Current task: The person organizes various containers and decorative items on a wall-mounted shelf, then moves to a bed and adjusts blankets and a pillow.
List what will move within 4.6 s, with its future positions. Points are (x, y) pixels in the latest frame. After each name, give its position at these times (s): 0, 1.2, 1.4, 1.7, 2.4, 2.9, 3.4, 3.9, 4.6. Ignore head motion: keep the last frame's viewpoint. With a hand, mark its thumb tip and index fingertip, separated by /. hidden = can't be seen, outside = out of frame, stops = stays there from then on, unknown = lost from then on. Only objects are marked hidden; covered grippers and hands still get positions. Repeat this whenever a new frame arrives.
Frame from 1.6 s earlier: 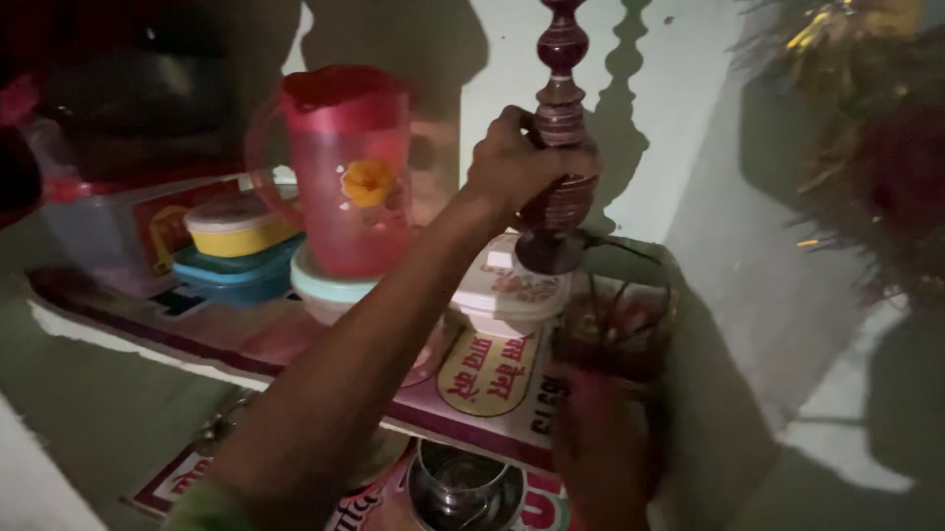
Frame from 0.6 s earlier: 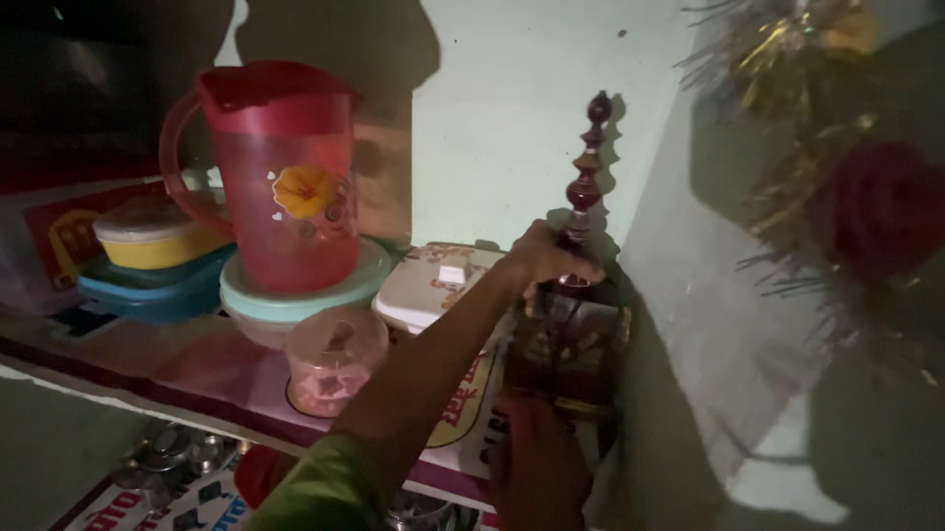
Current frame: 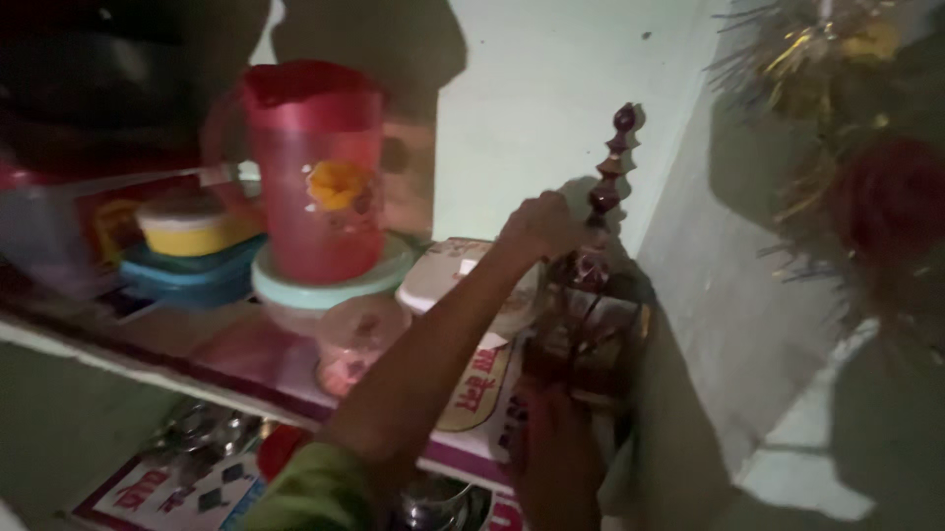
left hand: (598, 246)/(558, 219) outside outside outside outside outside outside outside outside
right hand: (525, 431)/(525, 390) outside outside outside outside outside outside outside outside

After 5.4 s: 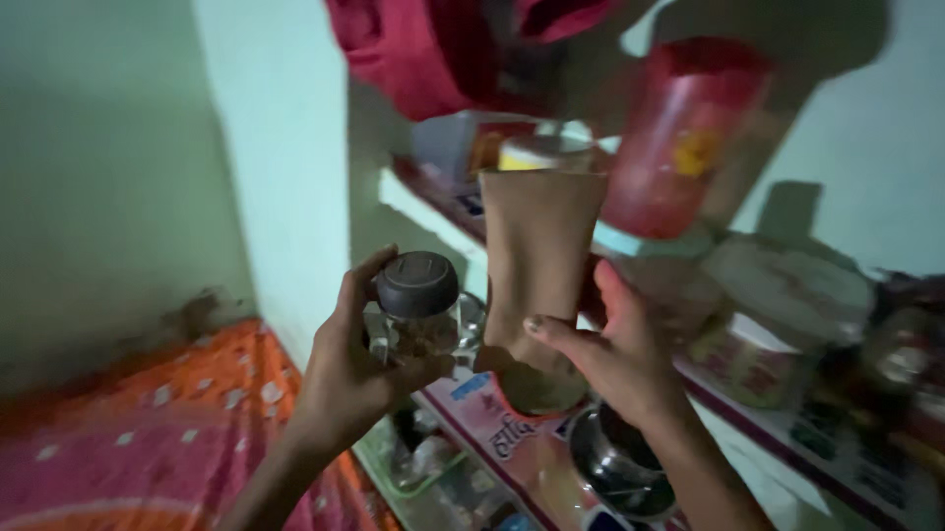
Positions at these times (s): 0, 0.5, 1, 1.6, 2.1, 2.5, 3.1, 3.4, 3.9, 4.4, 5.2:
small clear jar with dark lid: (418, 310) (666, 300) (778, 331) (800, 384) (744, 337) stops
tan pouch: (537, 265) (845, 189) (831, 214) (775, 184) stops
small yellow box: hidden hidden hidden hidden hidden (589, 258) (610, 280) (608, 283) (612, 279) (612, 278) (600, 265)
left hand: (450, 364)/(397, 244) (697, 348)/(674, 225) (820, 369)/(791, 253) (838, 397)/(783, 318) (809, 370)/(728, 305) (609, 254)/(591, 248) (605, 265)/(599, 262) (603, 267)/(600, 267) (598, 277)/(613, 254) (597, 278)/(605, 249) (504, 313)/(505, 305)
right hand: (533, 319)/(552, 260) (816, 225)/(874, 185) (819, 237)/(872, 208) (843, 197)/(908, 163) (853, 181)/(901, 155) (775, 224)/(797, 197) (702, 270)/(710, 248) (678, 296)/(681, 258) (679, 294)/(680, 257) (691, 307)/(673, 258) (708, 304)/(680, 255)

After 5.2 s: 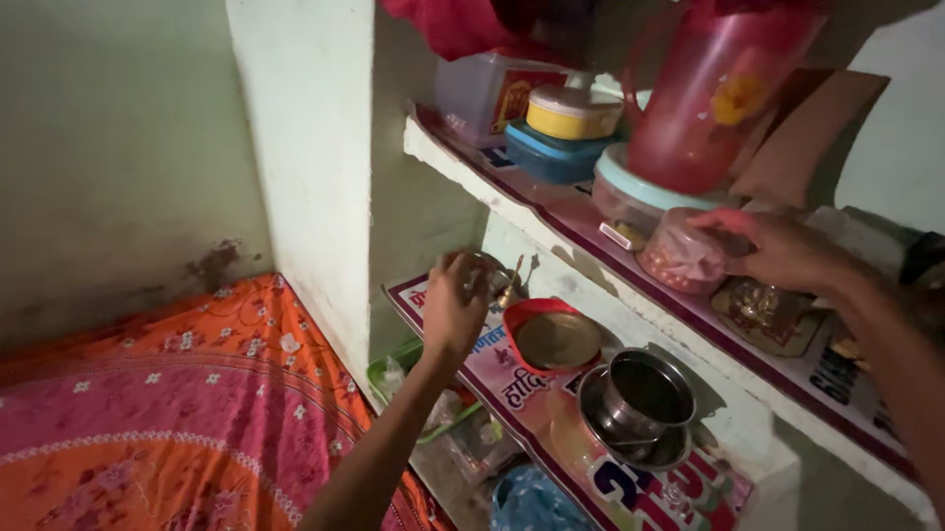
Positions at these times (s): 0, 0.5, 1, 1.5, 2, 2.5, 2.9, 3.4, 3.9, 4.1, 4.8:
small translucent pink jar: (685, 252) (687, 245) (625, 256) (625, 256) (625, 256) hidden hidden hidden hidden hidden hidden
left hand: (486, 275)/(488, 267) (479, 291)/(473, 279) (417, 290)/(408, 268) (283, 288)/(260, 262) (149, 303)/(67, 261) (137, 421)/(78, 382) (157, 498)/(122, 462) (191, 504)/(162, 478) outside outside outside
right hand: (709, 271)/(683, 217) (739, 257)/(714, 223) (625, 235)/(627, 210) (382, 281)/(381, 230) (285, 293)/(279, 240) (246, 362)/(245, 317) (237, 415)/(232, 374) (238, 477)/(228, 444) outside/(140, 530) outside outside

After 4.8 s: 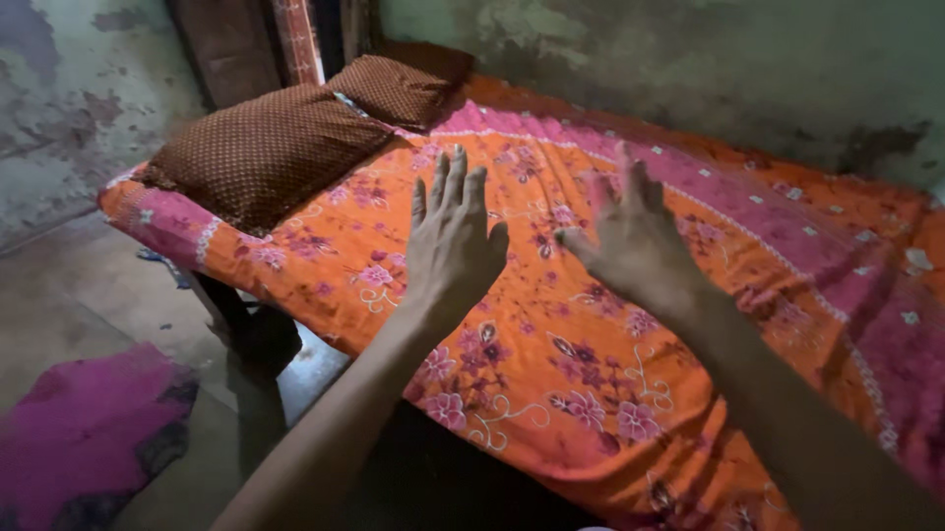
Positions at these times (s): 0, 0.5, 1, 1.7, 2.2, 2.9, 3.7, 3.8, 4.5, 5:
left hand: (497, 228)/(471, 165) (316, 257)/(261, 202) (184, 244)/(94, 208) (8, 358)/outside outside outside unknown
right hand: (562, 238)/(595, 174) (413, 228)/(437, 169) (280, 202)/(273, 136) (59, 264)/outside outside outside outside unknown

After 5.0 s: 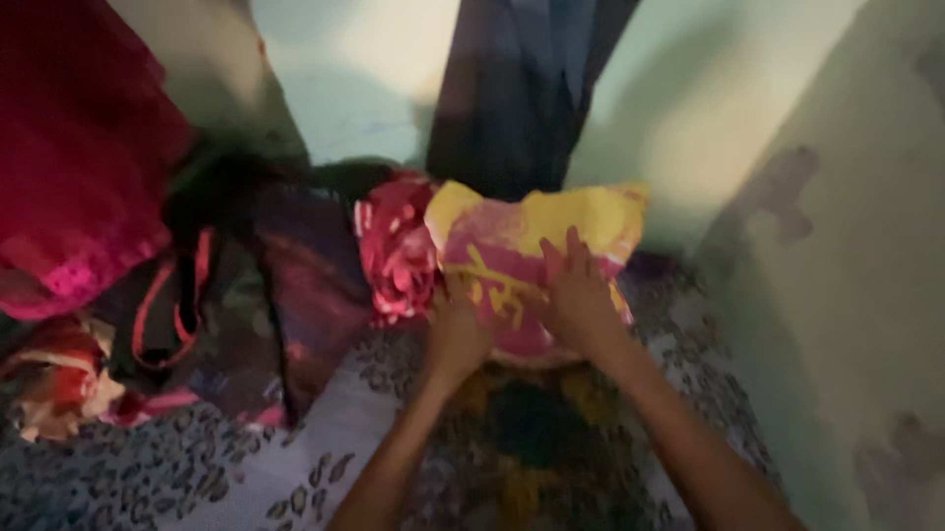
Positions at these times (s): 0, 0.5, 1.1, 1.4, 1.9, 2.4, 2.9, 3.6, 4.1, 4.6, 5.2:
yellow and pink printed bag: (532, 268) (523, 304) (572, 302) (625, 251) (664, 300) (578, 261) stops
crumpled red patterned cloth: (399, 248) (399, 248) (399, 248) (399, 248) (399, 248) (327, 285) (372, 345) (384, 385) (380, 401) hidden hidden
dark bag with red-trimmed handles: (251, 302) (251, 302) (251, 302) (251, 302) (251, 302) (251, 302) (251, 302) (251, 302) (210, 362) (386, 329) (399, 333)
crumpled orange and cream cloth: (62, 378) (62, 378) (62, 378) (62, 378) (62, 378) (62, 378) (62, 378) (62, 378) (62, 378) (106, 474) (148, 478)
left hand: (503, 322)/(451, 273) (504, 306)/(447, 283) (533, 269)/(502, 257) (601, 219)/(574, 194) (663, 318)/(639, 277) (384, 270)/(350, 223) (447, 362)/(425, 343) (282, 365)/(198, 296) (300, 393)/(273, 335) (347, 380)/(289, 349) (301, 361)/(285, 356)
right hand: (524, 301)/(544, 257) (529, 287)/(559, 253) (602, 284)/(605, 296) (654, 249)/(651, 255) (668, 336)/(686, 294) (538, 315)/(549, 263) (384, 295)/(416, 246) (351, 360)/(363, 314) (311, 290)/(320, 318) (510, 289)/(494, 288) (468, 278)/(485, 261)

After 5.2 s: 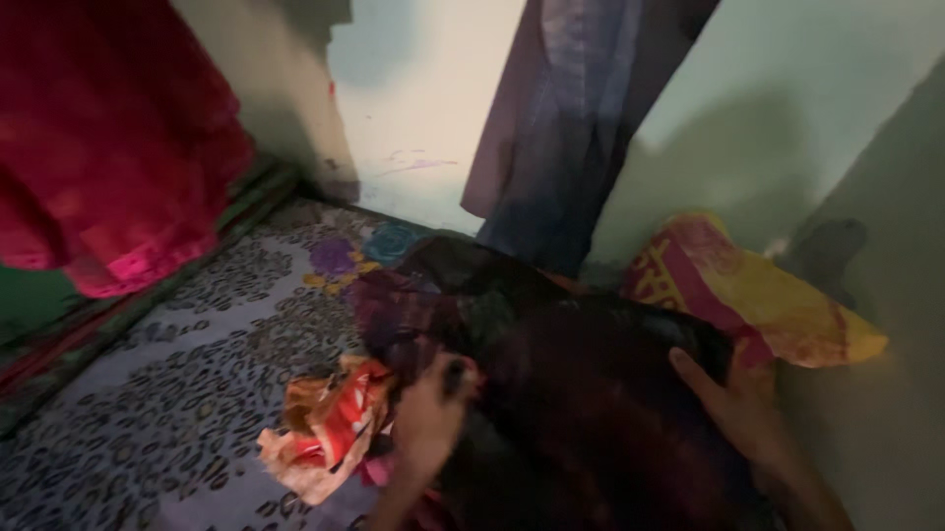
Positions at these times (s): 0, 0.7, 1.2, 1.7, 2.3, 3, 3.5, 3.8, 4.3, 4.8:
dark bag with red-trimmed handles: (583, 391) (523, 410) (505, 297) (603, 325) (649, 454) outside outside (864, 492) (712, 413) hidden
left hand: (475, 378)/(461, 366) (333, 374)/(326, 359) (422, 374)/(355, 304) (443, 264)/(494, 285) (509, 397)/(496, 385) (633, 520)/(628, 456) outside/(812, 511) outside/(765, 486) (680, 480)/(672, 438) (339, 360)/(315, 351)
right hand: (677, 359)/(700, 345) (583, 273)/(588, 258) (628, 185)/(604, 189) (726, 231)/(690, 231) (737, 434)/(743, 417) outside (861, 515)/(893, 474) (812, 494)/(853, 460) (730, 440)/(755, 414) (367, 330)/(383, 324)

